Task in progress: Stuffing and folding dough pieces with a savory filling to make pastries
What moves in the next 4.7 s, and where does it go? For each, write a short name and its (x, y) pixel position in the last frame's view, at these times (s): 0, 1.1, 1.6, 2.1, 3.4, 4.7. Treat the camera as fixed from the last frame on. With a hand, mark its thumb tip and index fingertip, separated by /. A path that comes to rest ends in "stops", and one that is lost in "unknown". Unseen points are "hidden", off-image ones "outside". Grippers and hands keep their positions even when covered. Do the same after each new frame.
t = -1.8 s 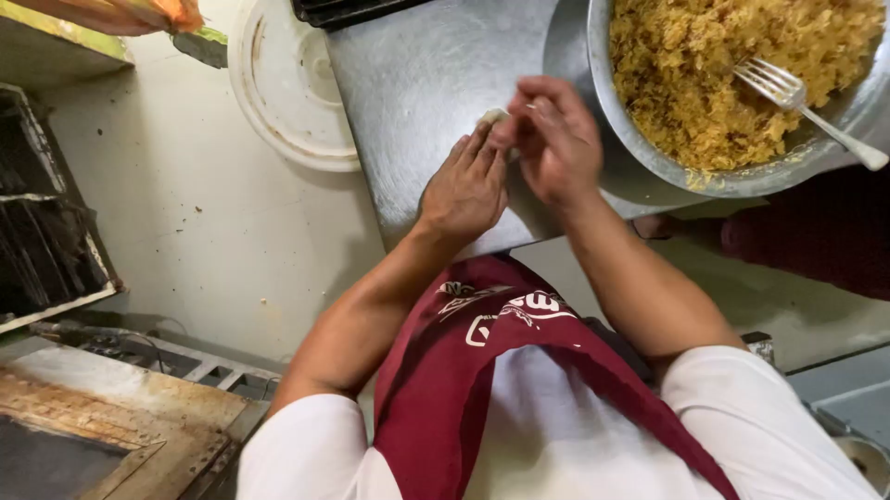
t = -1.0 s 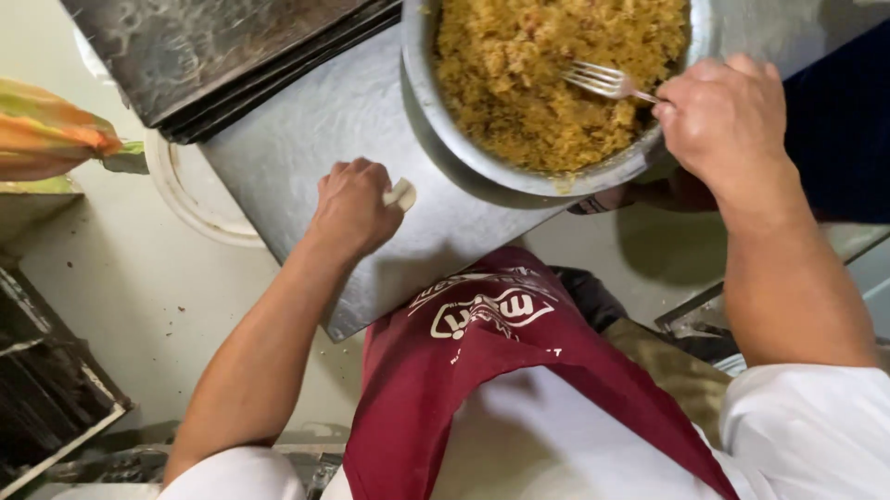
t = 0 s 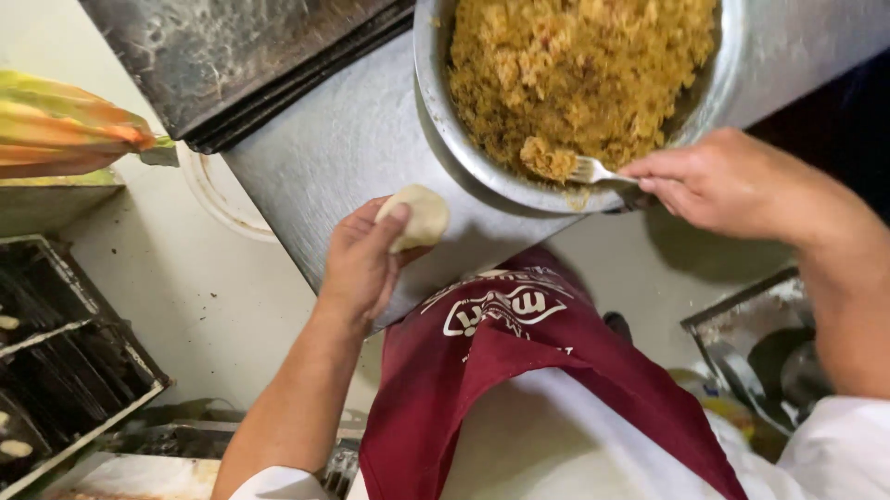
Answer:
metal fork: (598, 172) (684, 81) stops
dough piece: (414, 217) (507, 153) (486, 187) (427, 215) outside outside
left hand: (403, 212)/(414, 203) (519, 146)/(519, 133) (457, 204)/(461, 169) (410, 228)/(401, 205) (330, 246)/(319, 245) (251, 215)/(240, 200)
right hand: (650, 185)/(623, 176) (548, 148)/(555, 99) (480, 176)/(478, 168) (400, 222)/(392, 214) (334, 196)/(329, 188) unknown

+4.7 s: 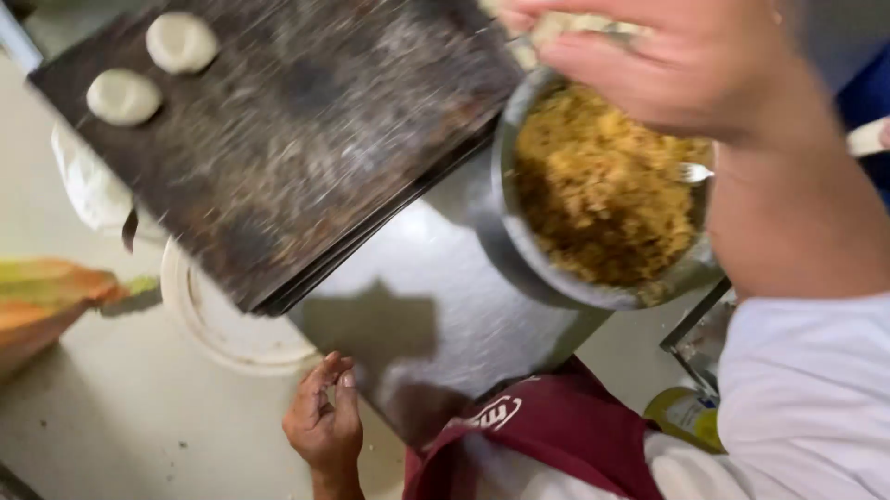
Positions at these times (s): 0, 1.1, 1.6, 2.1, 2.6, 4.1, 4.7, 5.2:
clump of dough pieces: hidden (698, 106) (696, 101) (673, 113) (729, 116) (471, 320) (465, 333) (488, 327)
dough piece: hidden hidden hidden hidden hidden (432, 312) (415, 308) (407, 301)
left hand: (345, 370)/(334, 357) (515, 212)/(497, 192) (703, 66)/(679, 89) (697, 105)/(656, 104) (785, 86)/(750, 85) (424, 315)/(382, 293) (423, 307)/(395, 283) (474, 350)/(462, 304)

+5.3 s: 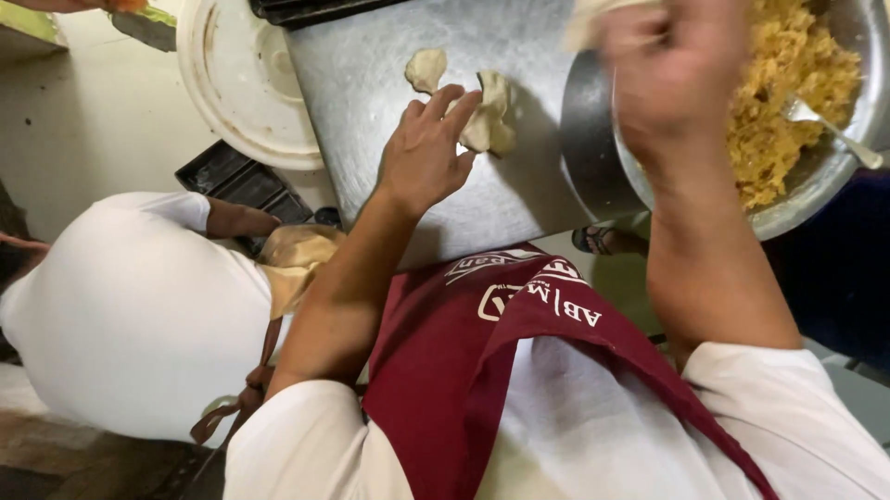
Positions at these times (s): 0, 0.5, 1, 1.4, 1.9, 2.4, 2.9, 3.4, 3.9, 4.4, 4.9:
metal fork: (832, 131) (832, 131) (832, 131) (832, 131) (832, 131) (832, 131) (832, 131) (832, 131) (805, 117) (746, 165) (686, 206)
clump of dough pieces: (487, 117) (493, 124) (594, 222) hidden hidden hidden hidden hidden hidden hidden hidden
dough piece: hidden hidden hidden (780, 114) (569, 228) (492, 156) (487, 161) (483, 165) (479, 172) (470, 178) (476, 162)
dough piece: hidden hidden hidden (448, 148) (452, 104) hidden hidden hidden (489, 21) stops
left hand: (465, 153)/(475, 92) (450, 85)/(461, 86) (542, 209)/(570, 129) (486, 157)/(484, 138) (545, 125)/(537, 100) (488, 35)/(471, 31) (480, 248)/(488, 206) (479, 247)/(467, 175) (471, 173)/(457, 156) (470, 173)/(473, 172) (475, 166)/(477, 154)
right hand: (632, 35)/outside (528, 203)/(521, 171) (639, 256)/(623, 245) (582, 222)/(595, 161) (570, 237)/(573, 214) (517, 194)/(499, 173) (479, 148)/(458, 134) (614, 108)/(605, 116) (820, 148)/(833, 116) (821, 205)/(806, 211) (742, 224)/(728, 226)

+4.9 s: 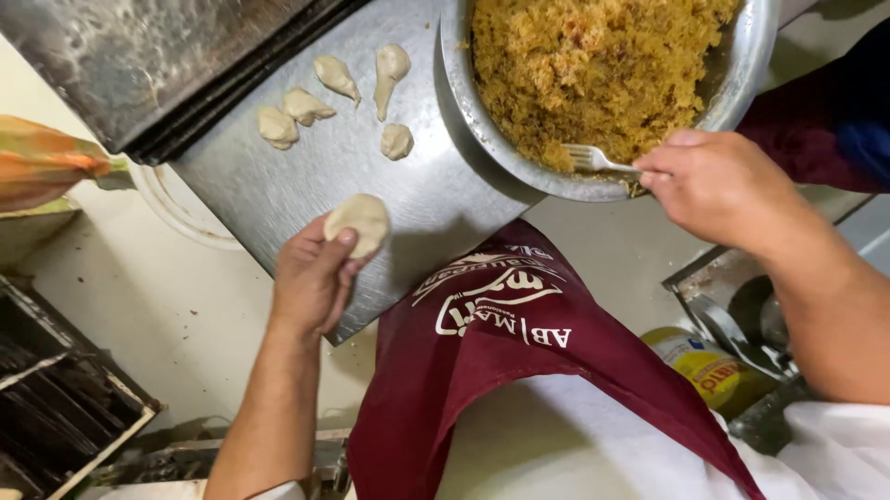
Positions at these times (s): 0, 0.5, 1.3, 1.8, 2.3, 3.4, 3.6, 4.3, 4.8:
metal fork: (606, 164) (617, 104) (687, 63) stops
dough piece: (357, 225) (579, 99) (459, 179) (375, 224) (369, 229) (382, 238) (397, 236) (385, 236) outside
left hand: (354, 233)/(360, 215) (556, 107)/(567, 84) (441, 192)/(468, 140) (383, 244)/(370, 190) (380, 255)/(336, 190) (372, 243)/(365, 216) (387, 233)/(375, 208) (267, 276)/(259, 261) (262, 239)/(267, 226)
right hand: (652, 173)/(645, 177) (680, 121)/(677, 109) (499, 168)/(489, 153) (402, 220)/(409, 202) (379, 240)/(364, 218) (401, 227)/(368, 210) (413, 223)/(379, 199) (387, 248)/(378, 225) outside

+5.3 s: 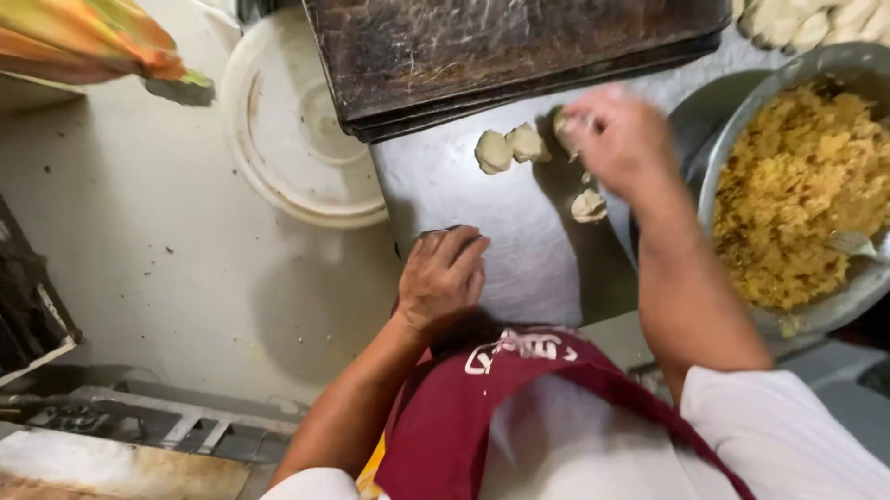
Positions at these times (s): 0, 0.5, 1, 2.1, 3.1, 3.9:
metal fork: (859, 246) (859, 246) hidden (781, 276) (738, 279) (823, 281)
dough piece: (569, 128) (518, 269) hidden (525, 286) (634, 282) (732, 276)
left hand: (474, 258)/(483, 239) (502, 329)/(508, 303) (528, 327)/(527, 299) (544, 282)/(544, 285) (675, 299)/(668, 271) (771, 275)/(777, 261)
right hand: (565, 117)/(560, 103) (539, 290)/(524, 266) (525, 257)/(508, 241) (841, 313)/(811, 316) (794, 307)/(771, 320) outside

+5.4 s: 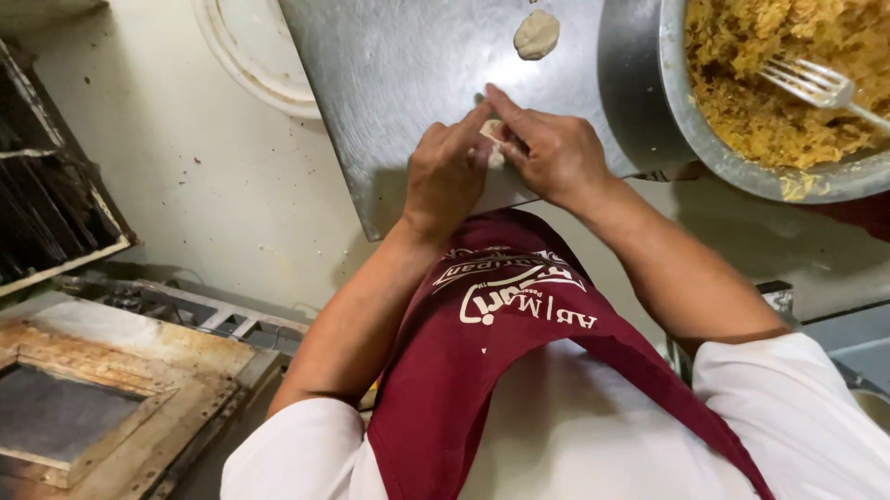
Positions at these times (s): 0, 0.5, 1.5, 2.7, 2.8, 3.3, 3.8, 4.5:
metal fork: (832, 92) (832, 92) (832, 92) (832, 92) (832, 92) (832, 92) (799, 100) (731, 124)
dough piece: outside outside outside (575, 185) (523, 150) (499, 159) (482, 165) (486, 171)
dough piece: outside outside outside (502, 5) outside stops
left hand: (475, 142)/(488, 105) (356, 132)/(340, 99) (362, 81)/(370, 83) (461, 27)/outside (422, 56)/(445, 3) (480, 227)/(493, 180) (473, 170)/(462, 152) (484, 175)/(487, 168)
right hand: (503, 145)/(488, 93) (392, 120)/(377, 104) outside (590, 232)/(606, 212) (525, 185)/(538, 168) (450, 115)/(435, 105) (837, 98)/(842, 84) (840, 184)/(808, 130)

